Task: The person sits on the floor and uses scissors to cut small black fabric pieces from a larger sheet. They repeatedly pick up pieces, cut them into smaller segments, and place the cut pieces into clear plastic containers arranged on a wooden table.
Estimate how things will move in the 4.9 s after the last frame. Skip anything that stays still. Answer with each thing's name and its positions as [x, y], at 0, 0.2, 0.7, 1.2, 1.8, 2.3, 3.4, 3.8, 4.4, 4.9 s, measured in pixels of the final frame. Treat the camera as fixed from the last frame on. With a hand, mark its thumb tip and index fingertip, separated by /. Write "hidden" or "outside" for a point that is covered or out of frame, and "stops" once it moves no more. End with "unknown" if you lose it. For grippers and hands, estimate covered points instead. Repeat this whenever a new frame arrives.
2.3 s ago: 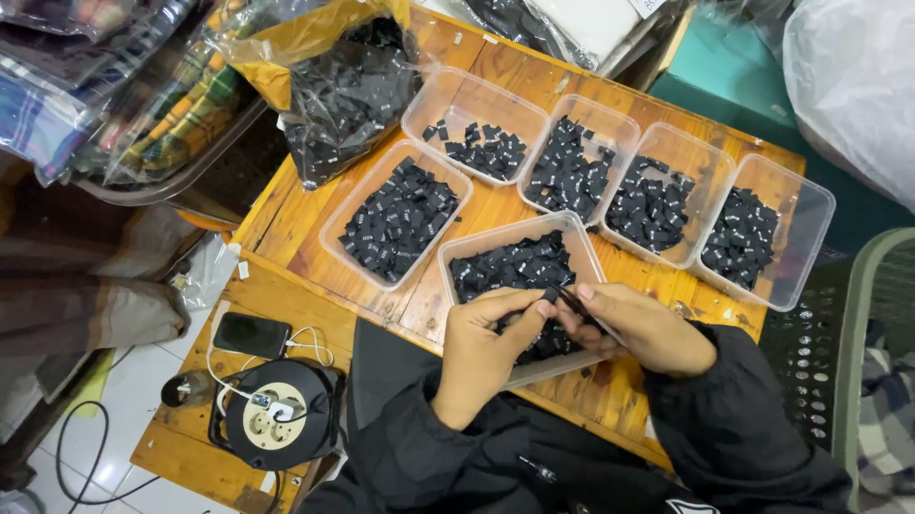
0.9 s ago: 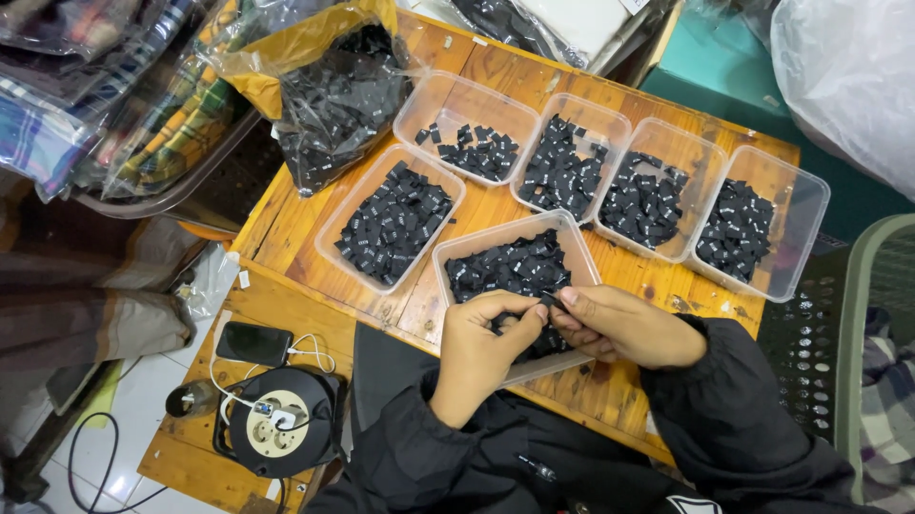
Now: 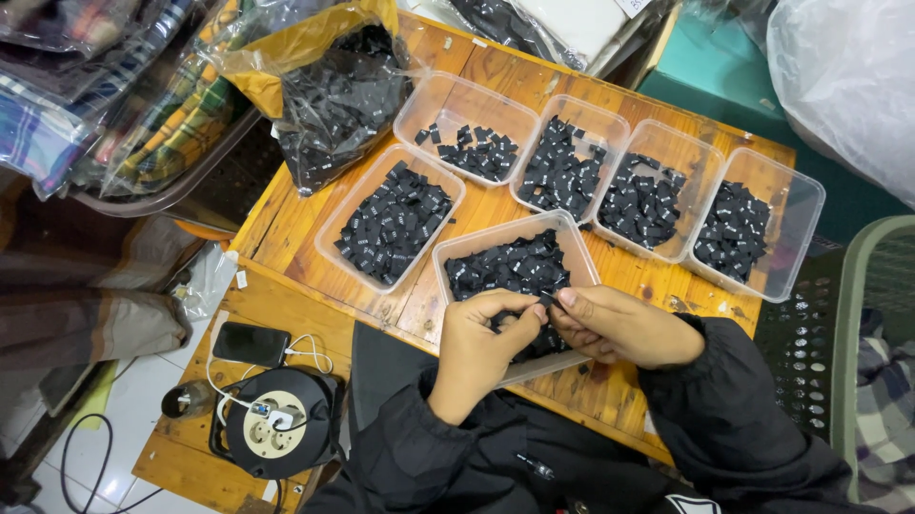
black thread snips: [566, 310] [566, 310] [590, 284] [601, 276] [575, 295] [604, 282] [587, 284] [585, 266] [561, 310] [560, 311]
right hand: [559, 286]/[575, 331] [560, 287]/[579, 330] [545, 303]/[538, 283] [562, 285]/[558, 283] [554, 316]/[545, 318] [558, 296]/[558, 289] [543, 297]/[539, 288] [562, 276]/[554, 287] [551, 278]/[552, 329] [550, 279]/[560, 325]

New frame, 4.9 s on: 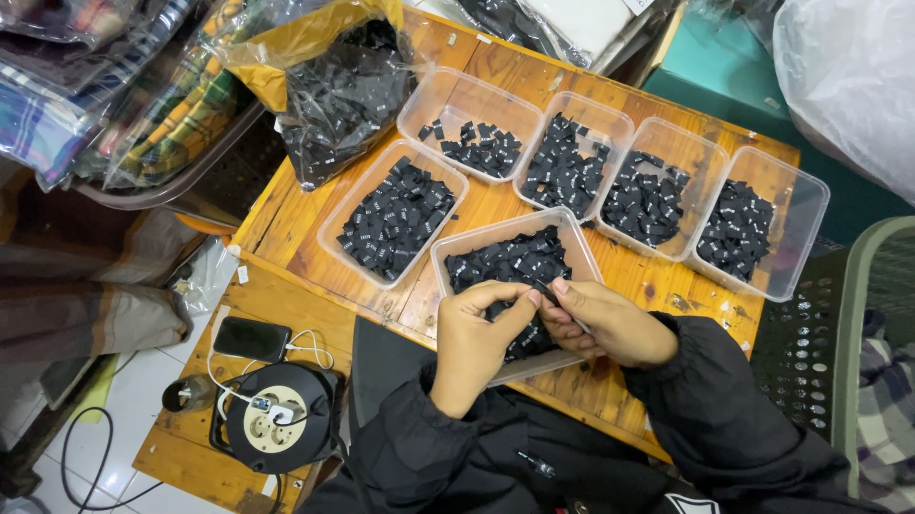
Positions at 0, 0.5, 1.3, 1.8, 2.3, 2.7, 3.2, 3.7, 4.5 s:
black thread snips: [563, 307] [561, 305] [579, 265] [588, 272] [568, 213] [417, 178] [540, 259] [546, 276] [555, 300]
small black fabric label: [538, 288] [538, 288] [540, 290] [539, 287] [517, 221] hidden hidden hidden hidden
small black fabric label: hidden hidden hidden hidden hidden [495, 275] [495, 285] [514, 287] [520, 277]
handful of black fabric labels: hidden hidden hidden hidden [474, 321] [478, 323] [476, 328] [489, 334] [492, 339]
left hand: [542, 295]/[538, 288] [540, 295]/[539, 290] [526, 293]/[535, 287] [522, 282]/[535, 274] [431, 262]/[506, 257] [410, 269]/[498, 247] [414, 270]/[501, 245] [488, 273]/[528, 284] [517, 286]/[518, 276]
right hand: [553, 275]/[563, 322] [553, 280]/[563, 324] [565, 264]/[542, 276] [551, 284]/[547, 278] [516, 227]/[519, 215] [403, 189]/[399, 181] [509, 276]/[501, 250] [556, 285]/[524, 283] [554, 272]/[530, 311]

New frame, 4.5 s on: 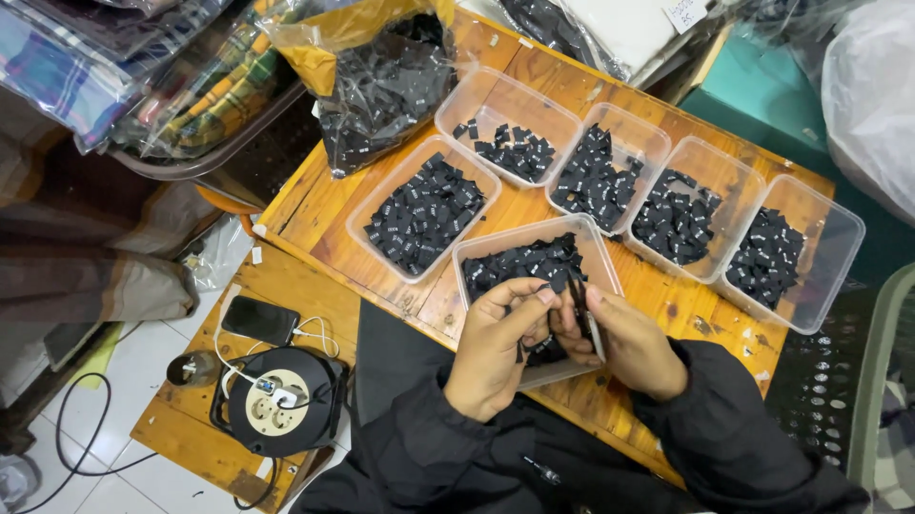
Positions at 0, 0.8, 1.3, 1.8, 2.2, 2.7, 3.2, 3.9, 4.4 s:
black thread snips: [586, 314] [583, 322] [584, 324] [585, 322] [583, 322] [584, 322] [591, 314] [604, 288] [600, 292]
right hand: [588, 285]/[559, 322] [577, 287]/[568, 328] [577, 284]/[571, 328] [577, 286]/[574, 329] [578, 288]/[575, 330] [577, 287]/[577, 332] [586, 280]/[578, 324] [568, 296]/[564, 295] [560, 308]/[560, 303]

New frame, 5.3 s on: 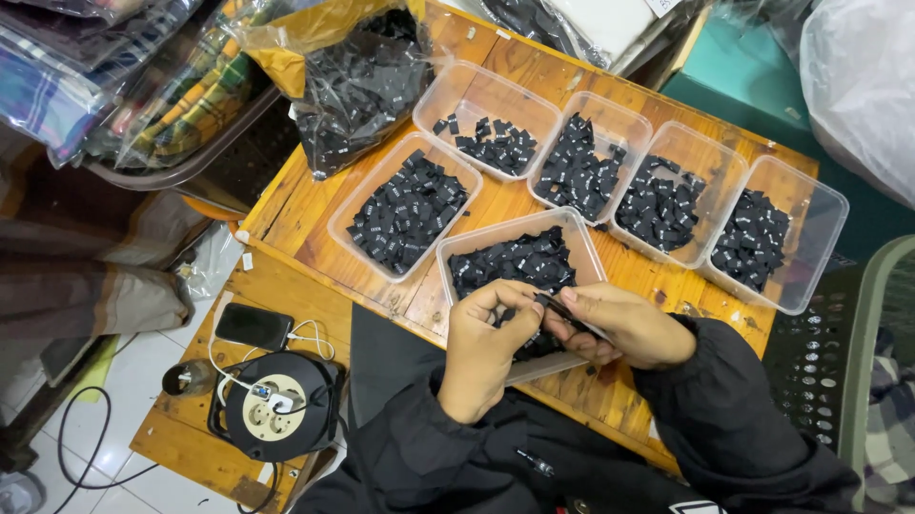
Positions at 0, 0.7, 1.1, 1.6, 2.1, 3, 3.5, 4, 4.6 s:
black thread snips: [572, 317] [569, 316] [571, 317] [568, 317] [589, 293] [769, 221] [799, 227] [584, 354] [619, 369]
small black fabric label: [540, 298] [540, 300] [542, 302] [543, 305] [548, 297] [716, 208] hidden hidden hidden
small black fabric label: hidden hidden hidden hidden hidden hidden hidden [527, 344] [578, 313]
handful of black fabric labels: hidden hidden hidden hidden hidden [495, 331] [504, 330] [516, 338] [519, 350]
left hand: [542, 307]/[536, 312] [540, 309]/[535, 310] [542, 311]/[536, 312] [546, 314]/[540, 315] [546, 307]/[545, 305] [499, 291]/[530, 296] [478, 283]/[532, 278] [466, 284]/[542, 255] [530, 297]/[563, 303]
right hand: [561, 288]/[557, 341] [558, 290]/[571, 337] [559, 288]/[570, 338] [556, 288]/[573, 339] [582, 257]/[560, 313] [719, 208]/[726, 208] [784, 221]/[788, 241] [543, 371]/[541, 337] [587, 355]/[580, 329]

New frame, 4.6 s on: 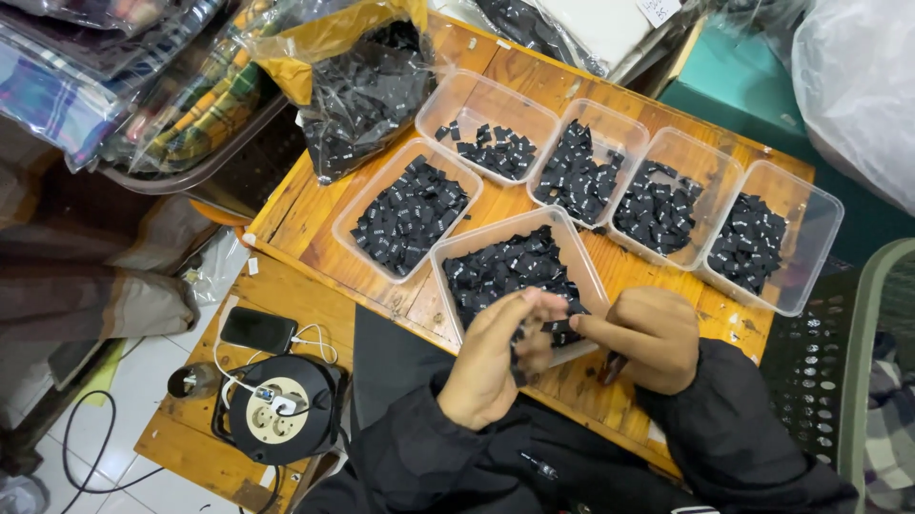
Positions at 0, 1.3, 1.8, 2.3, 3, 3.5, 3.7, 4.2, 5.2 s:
black thread snips: [615, 364] [573, 322] [571, 321] [578, 324] [589, 287] [609, 289] [604, 291] [705, 233] [587, 308]
small black fabric label: [575, 310] [546, 298] [546, 298] [548, 302] [553, 310] [552, 308] [555, 310] [678, 228] hidden
handful of black fabric labels: [518, 347] hidden hidden hidden hidden hidden hidden [481, 334] [507, 352]
left hand: [528, 294]/[561, 300] [546, 303]/[550, 296] [543, 302]/[547, 297] [550, 309]/[551, 304] [541, 306]/[547, 299] [538, 307]/[553, 312] [545, 310]/[552, 310] [487, 296]/[519, 302] [451, 284]/[529, 251]
right hand: [583, 351]/[577, 325] [575, 298]/[560, 342] [573, 297]/[571, 342] [573, 298]/[571, 343] [588, 295]/[560, 302] [573, 301]/[566, 294] [573, 302]/[565, 299] [671, 228]/[669, 223] [540, 310]/[537, 292]

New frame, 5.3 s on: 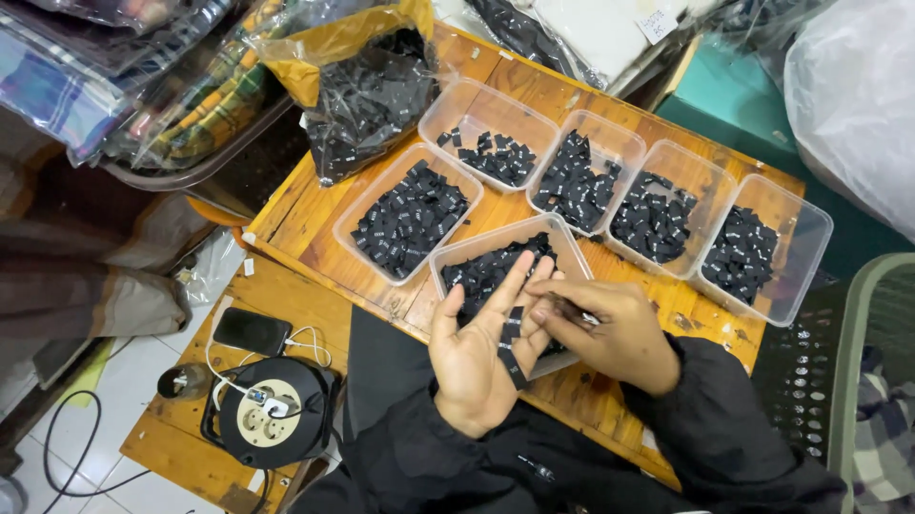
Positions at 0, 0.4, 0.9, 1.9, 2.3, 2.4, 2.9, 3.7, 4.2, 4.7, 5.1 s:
black thread snips: [578, 311] [596, 309] [574, 335] [564, 315] [563, 315] [563, 316] [562, 316] [564, 316] [559, 316] [595, 290] [591, 294]
small black fabric label: [513, 317] [565, 293] [540, 303] [547, 307] [546, 308] [547, 308] [546, 309] [542, 307] [544, 310] [539, 305] [529, 307]
handful of black fabric labels: [510, 356] [515, 363] [513, 377] hidden hidden hidden hidden hidden hidden hidden [498, 356]
left hand: [460, 286]/[531, 254] [516, 298]/[559, 292] [533, 309]/[554, 293] [542, 318]/[549, 308] [541, 317]/[549, 310] [540, 316]/[548, 312] [540, 316]/[550, 311] [539, 316]/[549, 321] [542, 319]/[549, 324] [529, 313]/[541, 326] [514, 302]/[543, 318]
right hand: [536, 315]/[529, 289] [578, 284]/[570, 280] [545, 349]/[539, 319] [565, 301]/[576, 347] [565, 300]/[578, 346] [565, 300]/[578, 345] [563, 304]/[577, 344] [563, 295]/[575, 346] [558, 303]/[580, 345] [559, 300]/[550, 289] [544, 309]/[545, 310]

